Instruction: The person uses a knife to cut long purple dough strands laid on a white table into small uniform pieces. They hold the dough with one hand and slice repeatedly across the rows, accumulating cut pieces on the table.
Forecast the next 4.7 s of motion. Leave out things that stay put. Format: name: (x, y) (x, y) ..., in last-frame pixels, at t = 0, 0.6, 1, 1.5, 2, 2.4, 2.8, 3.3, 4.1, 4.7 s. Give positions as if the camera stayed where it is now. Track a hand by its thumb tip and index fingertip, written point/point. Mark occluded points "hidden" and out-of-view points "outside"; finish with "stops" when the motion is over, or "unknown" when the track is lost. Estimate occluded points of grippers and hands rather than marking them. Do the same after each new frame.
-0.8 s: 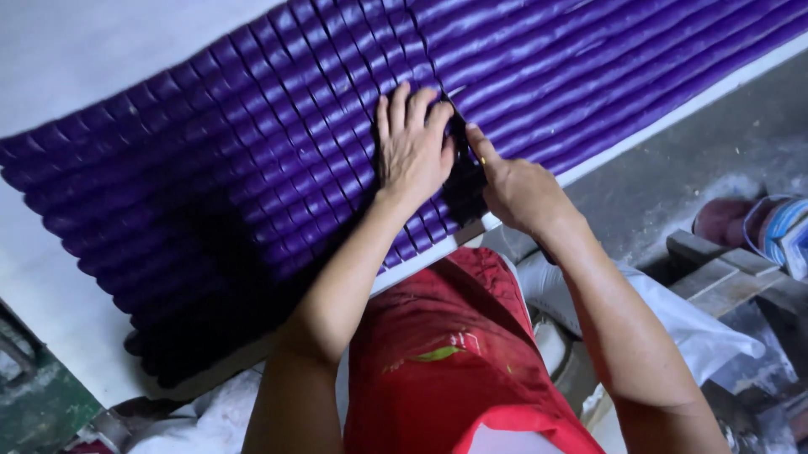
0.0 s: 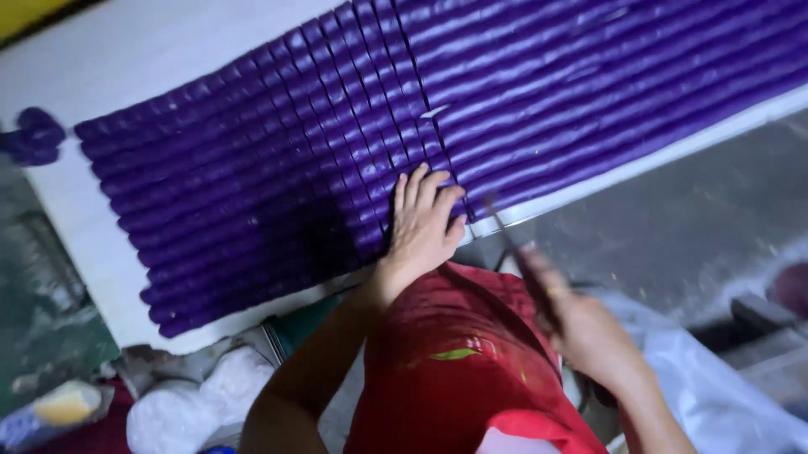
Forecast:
kitchen knife with black handle: (513, 246) (503, 133) (431, 21) (420, 17) (434, 56) (455, 126) (462, 136) (468, 154) (460, 23) (438, 6)
left hand: (461, 216)/(458, 186) (472, 174)/(458, 126) (413, 126)/(400, 93) (407, 6)/outside (407, 7)/outside (429, 75)/(425, 46) (447, 143)/(449, 114) (469, 218)/(475, 182) (465, 147)/(448, 101) (425, 3)/outside
right hand: (538, 313)/(528, 241) (516, 198)/(517, 130) (447, 80)/(439, 12) (441, 71)/(432, 3) (457, 102)/(439, 38) (477, 167)/(461, 105) (477, 186)/(467, 131) (486, 219)/(478, 162) (471, 95)/(472, 19) (459, 68)/outside

